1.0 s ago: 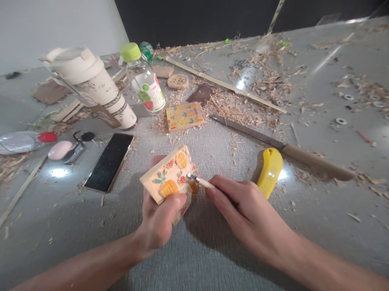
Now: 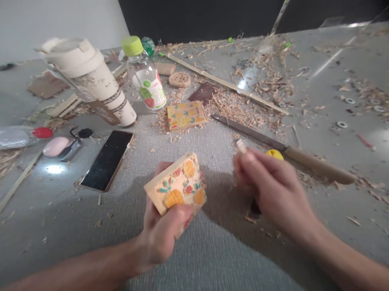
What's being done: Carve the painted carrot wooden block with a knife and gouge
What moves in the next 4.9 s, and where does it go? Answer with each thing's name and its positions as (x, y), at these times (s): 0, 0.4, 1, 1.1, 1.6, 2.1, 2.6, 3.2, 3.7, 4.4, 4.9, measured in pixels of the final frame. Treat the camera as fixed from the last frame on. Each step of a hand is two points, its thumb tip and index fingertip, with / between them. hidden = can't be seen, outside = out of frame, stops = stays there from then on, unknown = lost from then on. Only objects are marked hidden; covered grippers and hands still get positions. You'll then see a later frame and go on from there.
wooden block painted with orange carrots: (178, 192) (171, 186) (183, 198) (180, 191) (175, 187) stops
carving gouge with pale wooden handle: (244, 152) (213, 189) (275, 141) (256, 154) (227, 180) (226, 188) (232, 183) (231, 183) (228, 185) (227, 185) (225, 184)
left hand: (193, 199)/(188, 176) (188, 195)/(179, 159) (198, 209)/(191, 176) (193, 201)/(186, 166) (185, 190)/(189, 161) (186, 190)/(189, 161) (186, 189)/(190, 161) (186, 190)/(189, 161) (186, 190)/(189, 160) (187, 188)/(189, 160) (186, 190)/(189, 168)
right hand: (243, 150)/(251, 176) (204, 196)/(228, 212) (262, 137)/(262, 168) (257, 141)/(249, 170) (216, 184)/(236, 198) (229, 195)/(243, 203) (229, 189)/(248, 200) (229, 190)/(248, 202) (229, 189)/(244, 201) (228, 189)/(242, 202) (225, 189)/(239, 201)

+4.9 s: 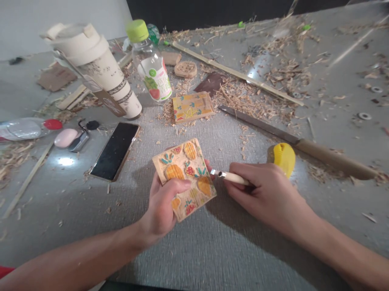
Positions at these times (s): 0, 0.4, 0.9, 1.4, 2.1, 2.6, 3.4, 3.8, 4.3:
wooden block painted with orange carrots: (185, 178) (185, 177) (185, 178) (185, 178) (185, 178) (185, 178) (192, 173) (204, 166) (207, 161)
carving gouge with pale wooden handle: (233, 177) (232, 177) (229, 178) (229, 178) (229, 178) (229, 179) (236, 181) (248, 165) (244, 157)
left hand: (193, 181)/(196, 160) (194, 180)/(197, 159) (194, 180)/(197, 159) (194, 179)/(197, 160) (194, 180)/(197, 160) (192, 180)/(195, 154) (184, 158)/(203, 148) (150, 146)/(143, 123) (81, 148)/(91, 140)
right hand: (232, 182)/(247, 194) (231, 182)/(246, 195) (229, 183)/(243, 196) (229, 182)/(243, 194) (229, 183)/(244, 195) (229, 182)/(242, 195) (214, 188)/(238, 202) (217, 177)/(253, 184) (224, 166)/(233, 179)

